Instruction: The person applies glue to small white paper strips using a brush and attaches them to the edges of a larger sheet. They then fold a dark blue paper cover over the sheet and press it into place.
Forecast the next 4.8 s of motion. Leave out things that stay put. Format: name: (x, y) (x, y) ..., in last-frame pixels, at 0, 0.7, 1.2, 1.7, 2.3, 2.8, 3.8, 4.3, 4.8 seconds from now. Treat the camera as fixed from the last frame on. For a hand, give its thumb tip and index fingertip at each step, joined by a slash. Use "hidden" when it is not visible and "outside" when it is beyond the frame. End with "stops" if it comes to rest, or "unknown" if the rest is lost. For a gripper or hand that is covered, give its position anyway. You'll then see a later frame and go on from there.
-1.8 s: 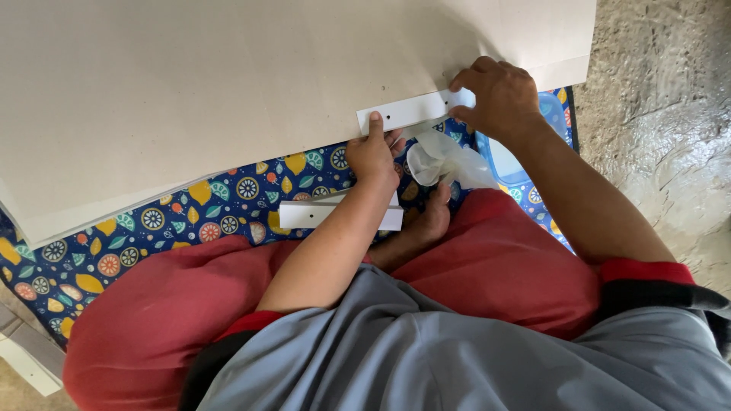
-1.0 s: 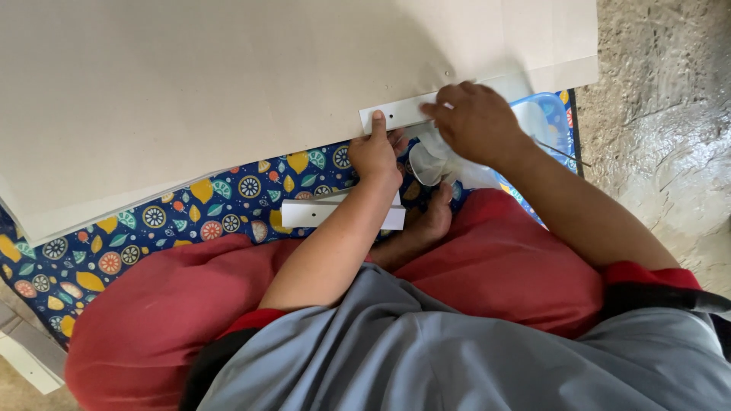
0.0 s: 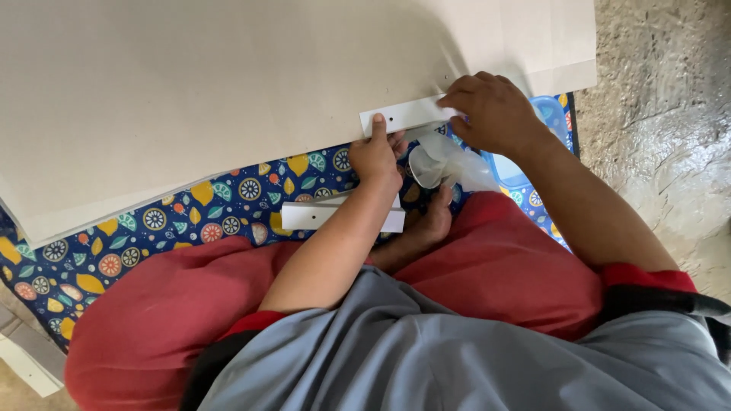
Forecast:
large beige paper sheet: (274, 82) (279, 76) (278, 76) (277, 76) (279, 75) (274, 75) (274, 72) (271, 69) (268, 63)
left hand: (377, 115)/(385, 125) (378, 114)/(386, 123) (376, 117)/(378, 123) (374, 116)/(377, 123) (375, 112)/(381, 118) (375, 112)/(381, 119) (375, 108)/(382, 114) (375, 107)/(379, 113) (372, 105)/(374, 110)
right hand: (461, 115)/(447, 103) (467, 112)/(458, 95) (449, 113)/(434, 105) (446, 113)/(430, 103) (478, 101)/(462, 94) (470, 108)/(459, 93) (461, 99)/(460, 96) (450, 108)/(448, 88) (417, 113)/(413, 105)

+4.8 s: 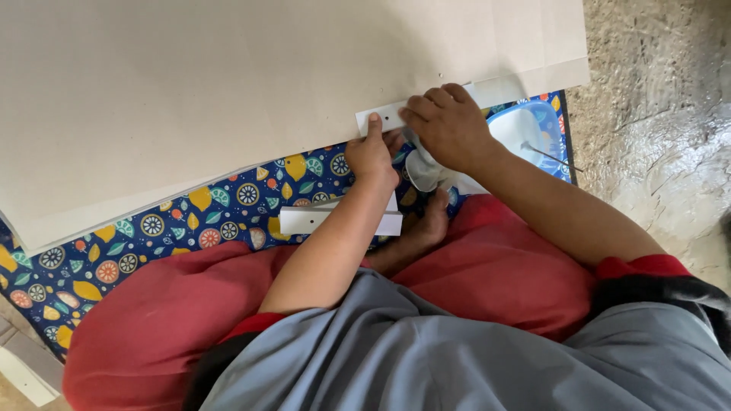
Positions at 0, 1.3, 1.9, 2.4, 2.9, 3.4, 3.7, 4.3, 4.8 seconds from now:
white paper strip with two holes: (400, 113) (428, 103) (419, 106) (415, 114) (473, 116) stops
white paper strip with two holes: hidden hidden hidden hidden hidden hidden hidden (444, 132) (478, 134)
large beige paper sheet: (268, 83) (273, 71) (253, 78) (238, 86) (308, 86) stops
crumpled white tissue: (443, 175) (443, 175) (443, 175) (443, 175) (426, 173) (405, 157) (436, 140) (482, 203) (482, 203)
left hand: (371, 118)/(374, 123) (375, 116)/(384, 122) (373, 116)/(376, 126) (372, 120)/(378, 129) (386, 131)/(408, 132) (369, 99)/(388, 72) (397, 117)/(436, 107) (398, 157)/(393, 142) (438, 168)/(436, 153)
right hand: (413, 122)/(409, 115) (485, 99)/(466, 82) (434, 120)/(422, 101) (431, 129)/(413, 115) (420, 138)/(415, 136) (422, 162)/(390, 126) (437, 146)/(434, 130) (584, 182)/(592, 169) (552, 147)/(557, 139)

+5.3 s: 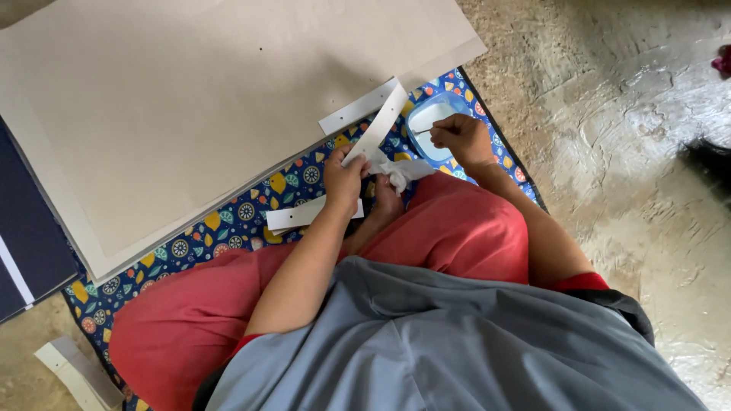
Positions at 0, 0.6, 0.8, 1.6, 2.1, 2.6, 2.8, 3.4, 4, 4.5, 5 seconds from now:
white paper strip with two holes: (378, 127) (382, 127) (378, 128) (397, 118) (382, 131) (380, 129) (378, 125) (390, 129) (388, 143) (386, 133) (389, 129)
thin glue brush: (429, 130) (433, 131) (433, 129) (406, 127) (432, 112) (402, 149) (383, 159) (386, 156) (421, 132) (423, 139) (400, 166)
left hand: (361, 156)/(360, 149) (364, 156)/(358, 143) (358, 153)/(353, 139) (361, 143)/(356, 124) (353, 155)/(348, 136) (332, 150)/(342, 142) (333, 147)/(343, 137) (357, 181)/(364, 118) (357, 193)/(374, 129) (345, 185)/(360, 127) (344, 182)/(358, 129)
right hand: (434, 130)/(434, 128) (444, 122)/(448, 130) (447, 121)/(450, 129) (432, 113)/(438, 117) (457, 109)/(461, 114) (410, 153)/(415, 154) (396, 166)/(398, 167) (406, 161)/(404, 163) (446, 135)/(447, 137) (451, 144)/(453, 144) (423, 172)/(424, 174)

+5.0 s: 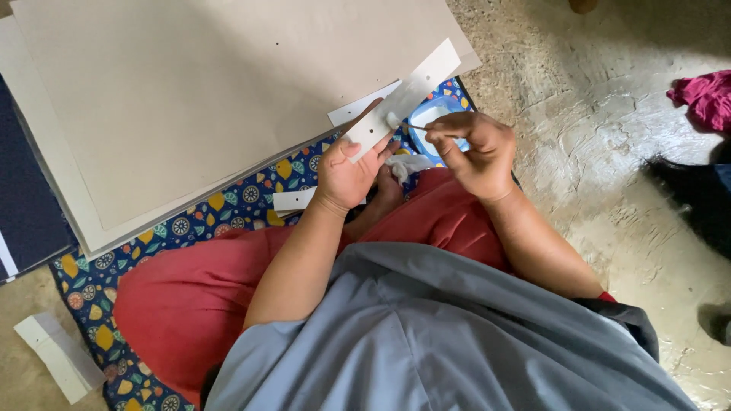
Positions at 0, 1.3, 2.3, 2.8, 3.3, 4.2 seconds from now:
white paper strip with two holes: (401, 102) (403, 110) (385, 113) (327, 141) (155, 160) (166, 162)
thin glue brush: (412, 127) (408, 128) (471, 101) (458, 129) stops
left hand: (356, 147)/(374, 100) (373, 156)/(388, 102) (352, 155)/(367, 106) (288, 158)/(301, 130) (103, 195)/(121, 154) (152, 219)/(131, 200)
right hand: (432, 132)/(433, 133) (427, 133)/(432, 133) (478, 102)/(481, 99) (457, 134)/(459, 116) (220, 132)/(219, 134) (208, 144)/(205, 139)

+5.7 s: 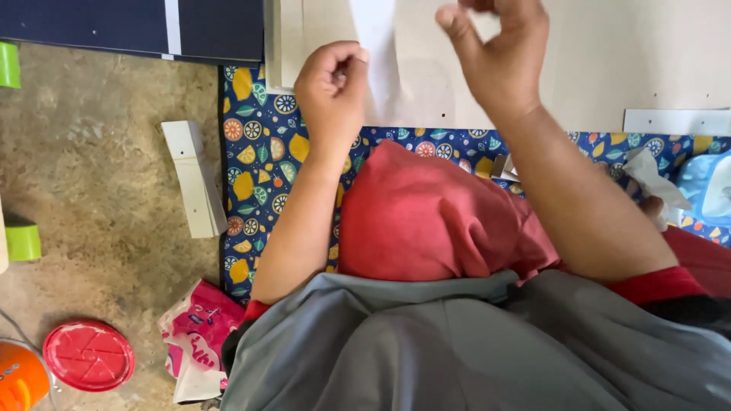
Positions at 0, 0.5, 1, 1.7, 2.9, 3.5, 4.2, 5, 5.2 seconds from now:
white paper strip with two holes: (372, 21) (391, 38) (482, 58) (453, 61) (363, 51) (356, 62) (360, 55) (404, 31) (438, 36)
large beige paper sheet: (548, 59) (544, 64) (537, 60) (531, 55) (526, 49) stops
left hand: (366, 59)/(367, 55) (375, 76)/(375, 79) (381, 127)/(380, 120) (364, 103)/(359, 108) (376, 114)/(378, 99) (379, 107)/(379, 94) (383, 107)/(382, 89) (378, 116)/(378, 98) (363, 109)/(373, 110)
right hand: (429, 25)/outside (428, 72)/(438, 23) (491, 104)/(499, 73) (470, 113)/(474, 91) (397, 88)/(405, 54) (392, 95)/(398, 63) (392, 94)/(402, 60) (426, 79)/(438, 48) (458, 84)/(470, 54)

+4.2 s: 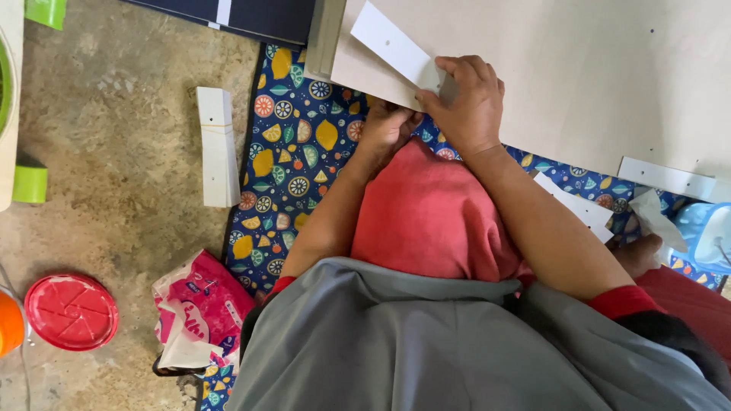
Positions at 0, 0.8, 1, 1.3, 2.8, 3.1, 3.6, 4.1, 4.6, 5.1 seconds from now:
white paper strip with two holes: (401, 53) (446, 36) (475, 46) (445, 99) (430, 118) stops
large beige paper sheet: (543, 74) (548, 70) (549, 71) (545, 80) (537, 87) (536, 89) stops
left hand: (411, 107)/(410, 90) (406, 115)/(407, 98) (391, 107)/(400, 109) (389, 109)/(390, 108) (389, 110)/(373, 107) (389, 111)/(370, 108) (386, 113)/(368, 108) (385, 112)/(367, 107) (391, 114)/(370, 110) (390, 115)/(370, 110)
right hand: (425, 95)/(440, 63) (460, 85)/(476, 56) (487, 94)/(502, 68) (467, 128)/(476, 99) (450, 139)/(453, 112) (457, 141)/(467, 108) (466, 136)/(473, 117) (462, 139)/(469, 121) stops

